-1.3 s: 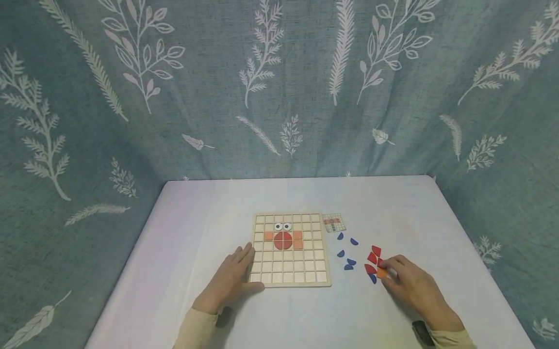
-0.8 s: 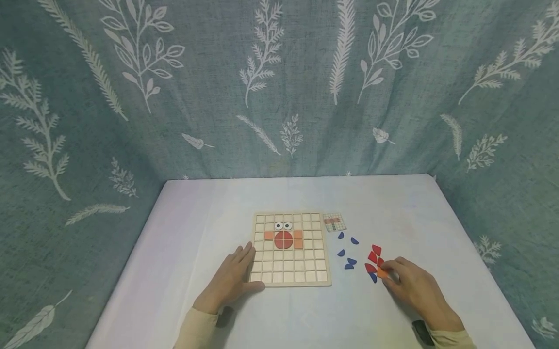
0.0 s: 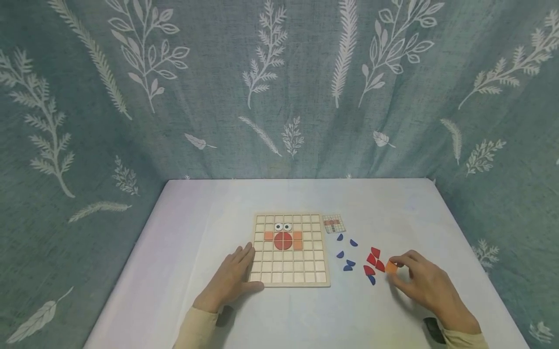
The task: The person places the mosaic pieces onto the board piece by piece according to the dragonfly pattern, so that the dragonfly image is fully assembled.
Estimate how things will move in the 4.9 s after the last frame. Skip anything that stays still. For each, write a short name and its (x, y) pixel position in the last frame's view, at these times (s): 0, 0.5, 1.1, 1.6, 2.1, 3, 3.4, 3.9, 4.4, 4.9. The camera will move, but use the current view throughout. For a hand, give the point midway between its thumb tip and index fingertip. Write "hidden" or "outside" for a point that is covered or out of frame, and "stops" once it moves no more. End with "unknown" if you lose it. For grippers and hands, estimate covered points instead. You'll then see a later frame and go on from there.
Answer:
orange square tile: (391, 268) (377, 255) (337, 236) (297, 233) (274, 228) (266, 244) stops
right hand: (382, 269) (369, 256) (330, 238) (291, 231) (268, 227) (261, 243) (261, 245) (260, 244) (265, 240) (304, 229)

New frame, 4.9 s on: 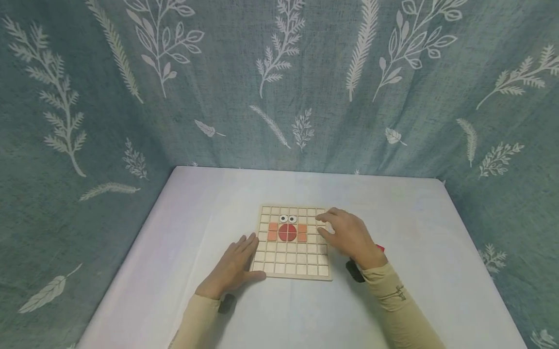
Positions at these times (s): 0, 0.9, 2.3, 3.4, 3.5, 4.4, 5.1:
red quarter-circle tile: (376, 256) (376, 256) (370, 256) (333, 233) (329, 231) (312, 225) (311, 228)
right hand: (311, 223) (368, 247) (360, 257) (324, 234) (320, 232) (302, 225) (301, 227)

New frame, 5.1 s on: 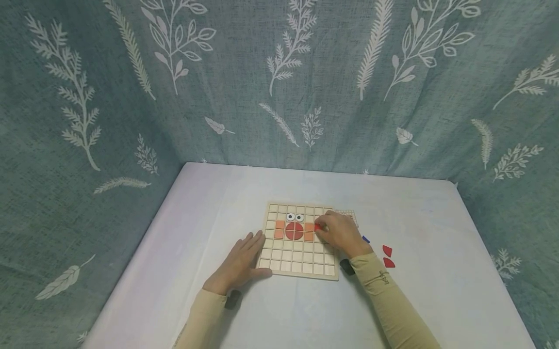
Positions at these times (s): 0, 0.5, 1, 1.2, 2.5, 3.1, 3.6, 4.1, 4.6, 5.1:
right hand: (308, 226) (308, 226) (308, 226) (308, 226) (314, 224) (328, 222) (357, 224) (378, 238) (386, 261) (380, 267)

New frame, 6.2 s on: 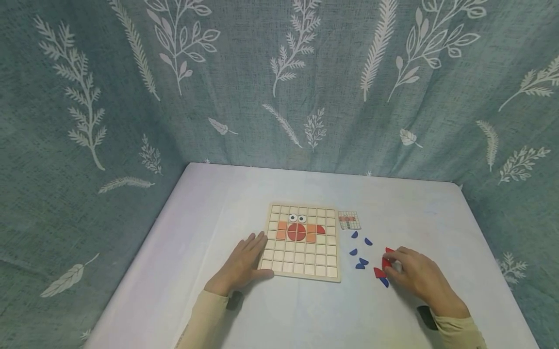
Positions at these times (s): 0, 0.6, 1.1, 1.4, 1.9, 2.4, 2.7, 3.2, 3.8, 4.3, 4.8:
red quarter-circle tile: (386, 263) (366, 252) (346, 250) (336, 245) (326, 235) (322, 235) stops
right hand: (375, 266) (356, 253) (337, 251) (328, 246) (318, 236) (312, 235) (311, 236) (311, 238) (311, 238) (319, 236) (344, 238)

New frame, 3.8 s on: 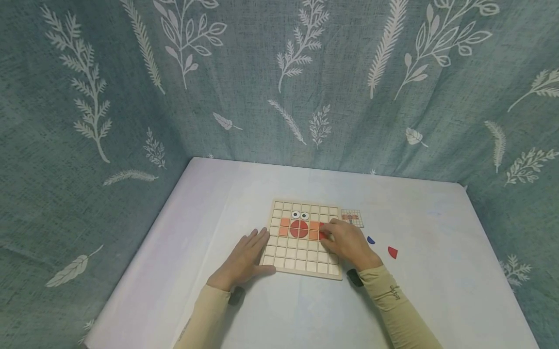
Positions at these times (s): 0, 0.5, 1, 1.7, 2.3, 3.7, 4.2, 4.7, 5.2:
red quarter-circle tile: (393, 252) (393, 252) (393, 252) (393, 252) (393, 254) (374, 243) (330, 230) (294, 222) (279, 219)
right hand: (313, 235) (322, 233) (347, 237) (388, 251) (382, 253) (366, 245) (323, 231) (288, 222) (272, 218)

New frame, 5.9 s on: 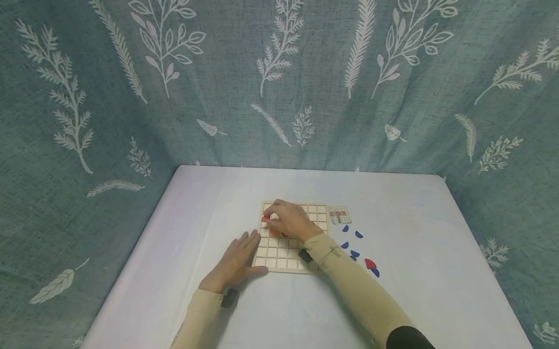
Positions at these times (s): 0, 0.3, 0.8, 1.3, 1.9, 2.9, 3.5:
right hand: (258, 219) (258, 222) (259, 224) (258, 224) (258, 224) (266, 218) (293, 214)

